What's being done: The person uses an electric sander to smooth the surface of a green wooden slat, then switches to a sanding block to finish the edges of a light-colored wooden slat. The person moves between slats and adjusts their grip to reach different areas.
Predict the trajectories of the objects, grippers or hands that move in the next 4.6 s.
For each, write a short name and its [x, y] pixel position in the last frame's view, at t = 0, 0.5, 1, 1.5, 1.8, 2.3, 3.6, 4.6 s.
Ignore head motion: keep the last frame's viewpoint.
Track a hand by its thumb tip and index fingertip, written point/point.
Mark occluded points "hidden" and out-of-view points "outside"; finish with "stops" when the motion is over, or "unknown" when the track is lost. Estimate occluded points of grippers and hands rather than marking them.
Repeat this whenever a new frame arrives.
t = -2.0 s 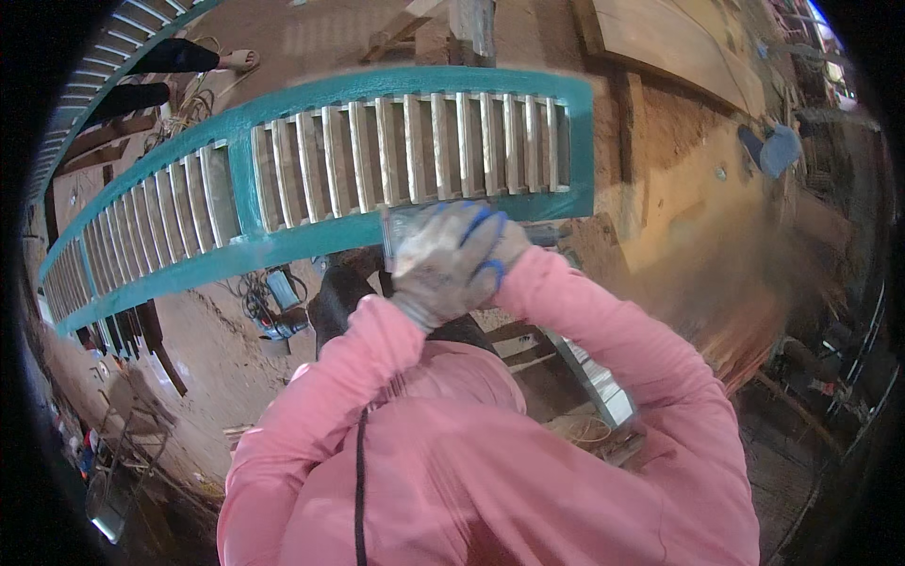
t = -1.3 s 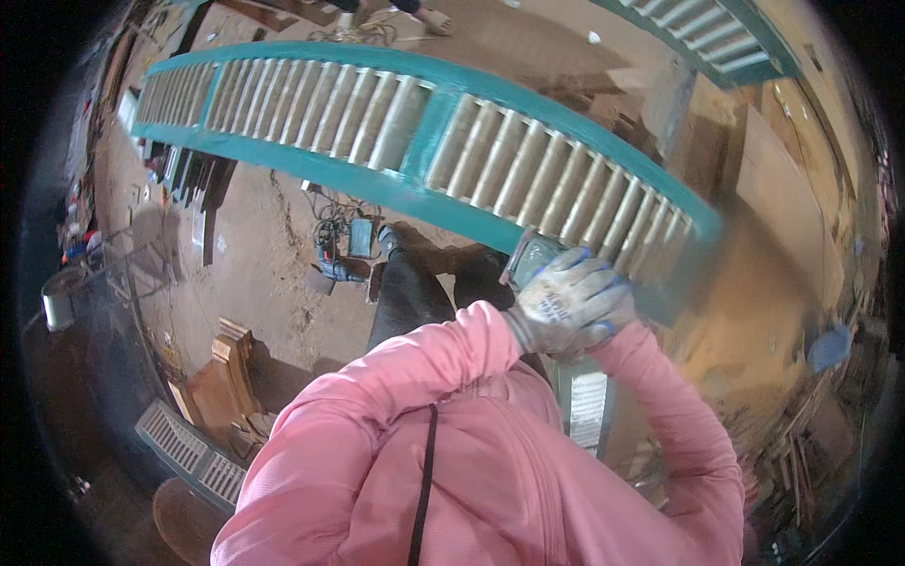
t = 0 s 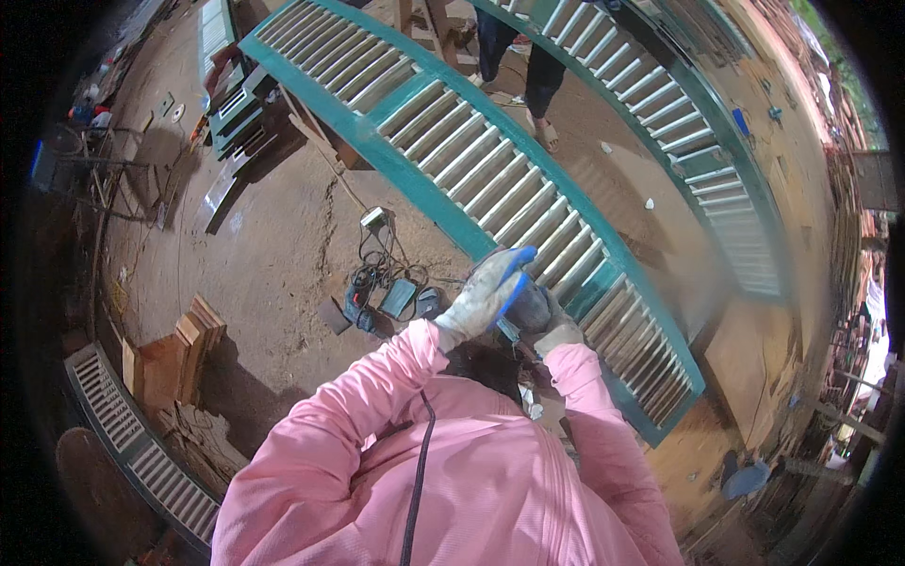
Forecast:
blue-gray electric sander: [520, 304] [569, 329] [567, 304] [575, 358] [559, 429] [564, 460] [703, 383] [719, 349]
long green louvered wooden shutter: [493, 187] [493, 187] [493, 187] [491, 187] [500, 194] [506, 195] [517, 180] [559, 193]
left hand: [518, 278]/[522, 250] [421, 287]/[422, 282] [453, 288]/[459, 285] [440, 206]/[458, 205] [456, 218]/[468, 227] [456, 196]/[468, 205] [476, 152]/[484, 120] [558, 126]/[534, 127]
right hand: [523, 330]/[541, 287] [576, 366]/[598, 347] [579, 343]/[599, 317] [569, 393]/[591, 369] [543, 450]/[577, 440] [530, 475]/[564, 476] [684, 420]/[705, 405] [711, 384]/[723, 354]

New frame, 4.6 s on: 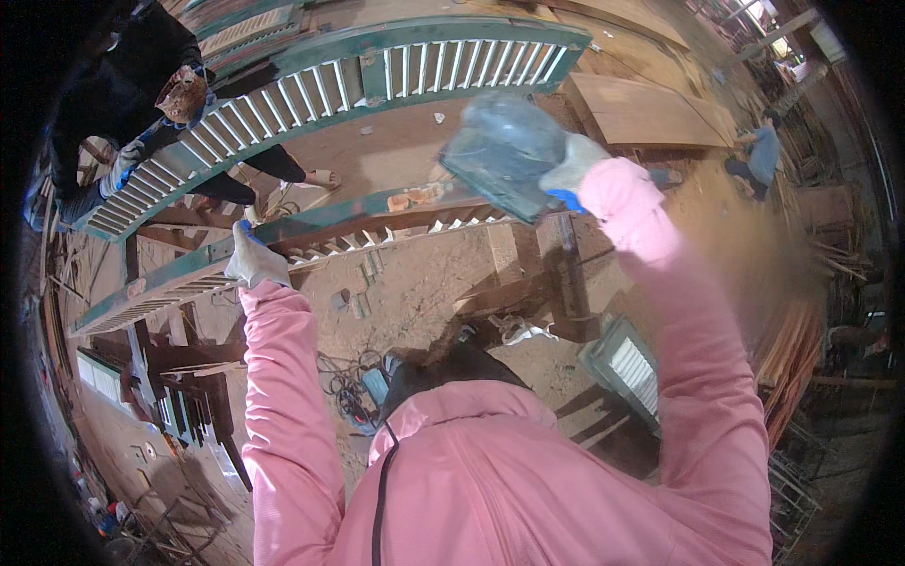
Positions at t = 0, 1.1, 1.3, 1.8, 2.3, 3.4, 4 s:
blue-gray electric sander: [505, 156] [346, 172] [387, 160] [539, 151] [474, 147] [589, 138] [452, 160]
long green louvered wooden shutter: [301, 242] [284, 247] [290, 242] [287, 245] [288, 245] [274, 253] [265, 253]
left hand: [243, 222]/[244, 235] [229, 229]/[221, 257] [233, 224]/[226, 251] [224, 227]/[228, 242] [228, 228]/[228, 248] [214, 241]/[223, 243] [205, 242]/[220, 239]
right hand: [537, 184]/[518, 151] [386, 186]/[391, 163] [430, 185]/[442, 162] [573, 178]/[570, 156] [519, 176]/[505, 153] [612, 162]/[609, 154] [429, 159]/[419, 147]

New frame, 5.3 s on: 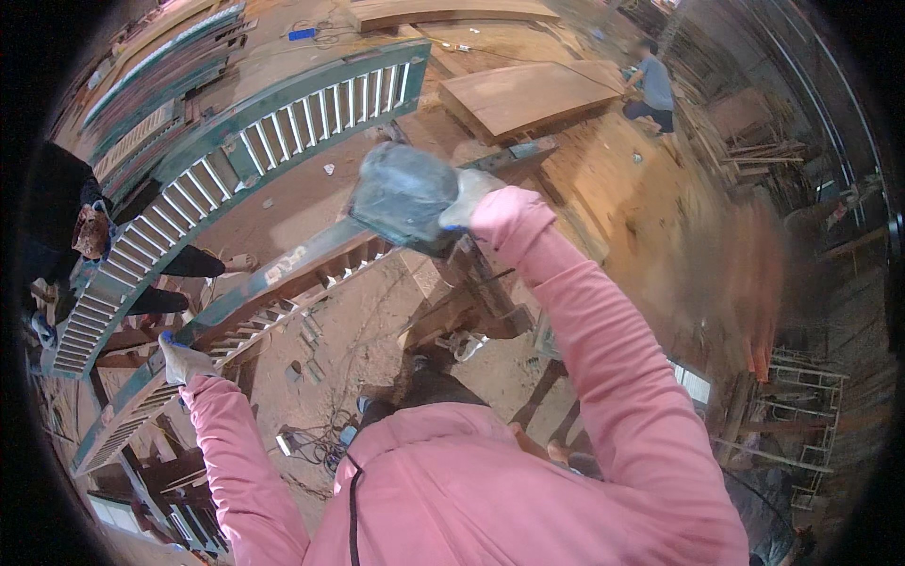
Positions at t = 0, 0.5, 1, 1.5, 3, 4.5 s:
blue-gray electric sander: [404, 197] [536, 135] [525, 127] [520, 132] [510, 125] [544, 111]
long green louvered wooden shutter: [215, 327] [214, 337] [206, 343] [197, 343] stops
left hand: [173, 336]/[175, 338] [163, 341]/[168, 340] [155, 343]/[164, 336] [150, 339]/[160, 332] stops
right hand: [437, 221]/[433, 192] [551, 155]/[554, 146] [548, 145]/[546, 134] [536, 149]/[536, 135] [530, 140]/[529, 129] [555, 127]/[558, 125]

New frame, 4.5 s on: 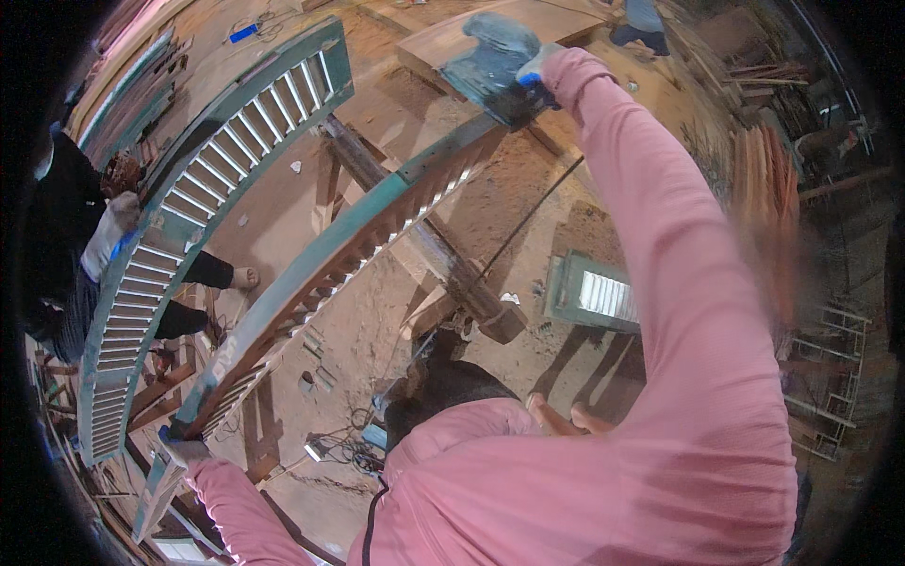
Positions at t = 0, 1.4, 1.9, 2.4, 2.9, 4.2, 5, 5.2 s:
blue-gray electric sander: [498, 68] [520, 75] [485, 84] [483, 69] [489, 89] [245, 304] [241, 324] [192, 380]
long green louvered wooden shutter: [201, 405] [206, 404] [204, 406] [202, 411] [205, 415] [215, 387] [203, 396] [197, 413]
left hand: [159, 422]/[169, 413] [165, 417]/[176, 409] [164, 425]/[172, 415] [162, 428]/[171, 420] [164, 427]/[171, 421] [174, 412]/[177, 413] [160, 424]/[167, 449] [152, 433]/[159, 453]
right hand: [515, 85]/[520, 82] [539, 89]/[546, 88] [512, 99]/[517, 95] [510, 84]/[519, 85] [527, 114]/[528, 103] [280, 298]/[274, 267] [259, 319]/[252, 278] [207, 369]/[197, 327]

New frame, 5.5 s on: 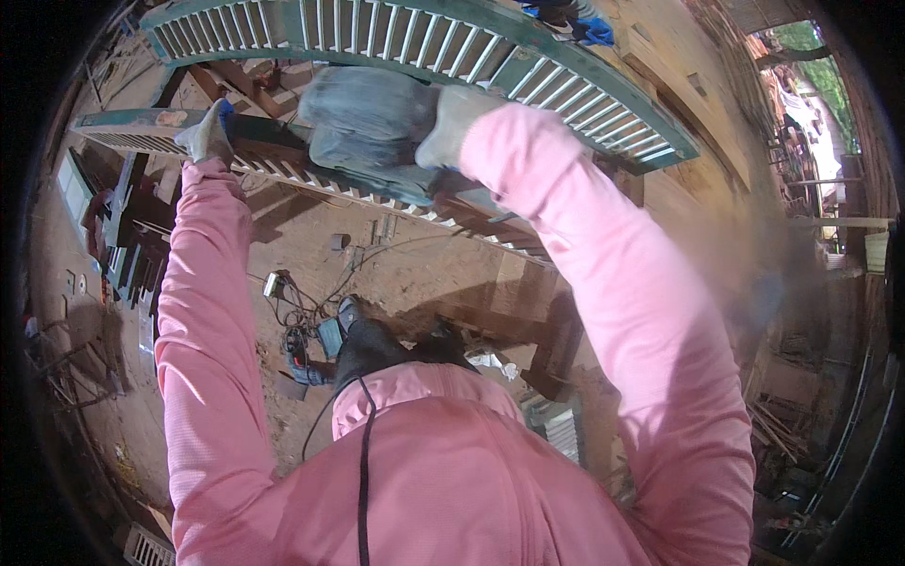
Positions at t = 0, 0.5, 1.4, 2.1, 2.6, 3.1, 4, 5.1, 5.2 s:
blue-gray electric sander: [372, 127] [589, 228] [487, 174] [447, 155] [444, 145] [588, 235] [575, 221] [452, 156] [466, 162]
long green louvered wooden shutter: [269, 144] [256, 148] [248, 147] [269, 147] [282, 136] [243, 152] [255, 151] [294, 151] [297, 148]
left hand: [214, 104]/[190, 116] [215, 108]/[187, 128] [203, 124]/[195, 111] [214, 116]/[198, 111] [218, 121]/[206, 110] [204, 118]/[184, 122] [204, 114]/[194, 125] [235, 111]/[193, 138] [233, 111]/[192, 139]
right hand: [429, 164]/[452, 140] [615, 260]/[614, 233] [541, 208]/[550, 174] [495, 188]/[511, 157] [499, 190]/[501, 158] [615, 264]/[609, 240] [612, 255]/[618, 226] [496, 182]/[512, 153] [504, 186]/[521, 156]

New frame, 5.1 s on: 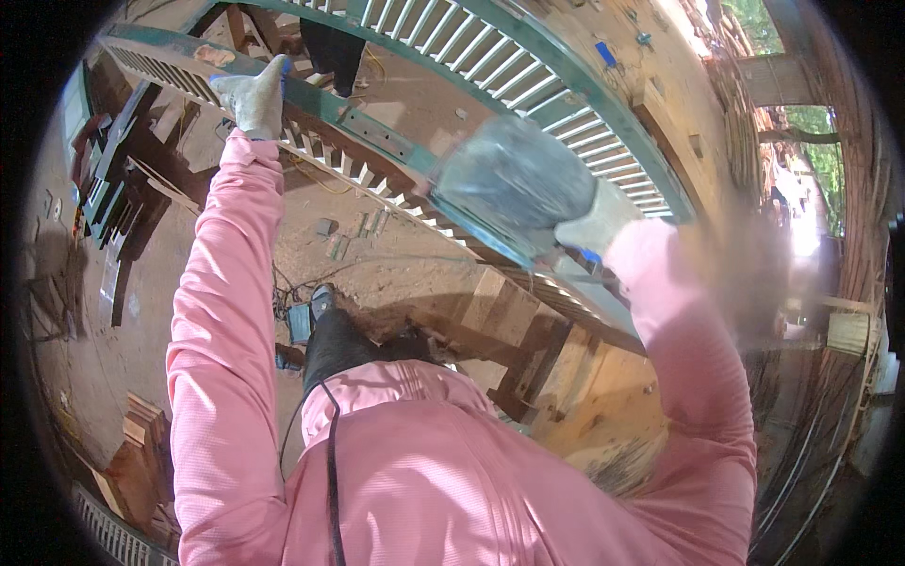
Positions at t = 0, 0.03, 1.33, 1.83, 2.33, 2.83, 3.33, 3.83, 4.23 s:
blue-gray electric sander: [512, 187] [523, 197] [273, 46] [279, 52] [261, 47] [291, 58] [311, 54] [238, 34] [319, 63]
long green louvered wooden shutter: [335, 123] [339, 121] [326, 115] [330, 118] [312, 117] [335, 131] [314, 117] [304, 110] [320, 115]
left hand: [288, 61]/[232, 76] [286, 60]/[231, 76] [207, 28]/[213, 29] [206, 28]/[215, 28] [176, 48]/[188, 48] [191, 32]/[203, 28] [193, 36]/[209, 31] [201, 31]/[176, 45] [184, 20]/[142, 51]
right hand: [550, 226]/[563, 200] [556, 231]/[570, 204] [308, 68]/[344, 52] [319, 75]/[344, 50] [298, 68]/[317, 43] [323, 85]/[335, 43] [329, 81]/[365, 56] [249, 56]/[288, 46] [322, 88]/[356, 70]

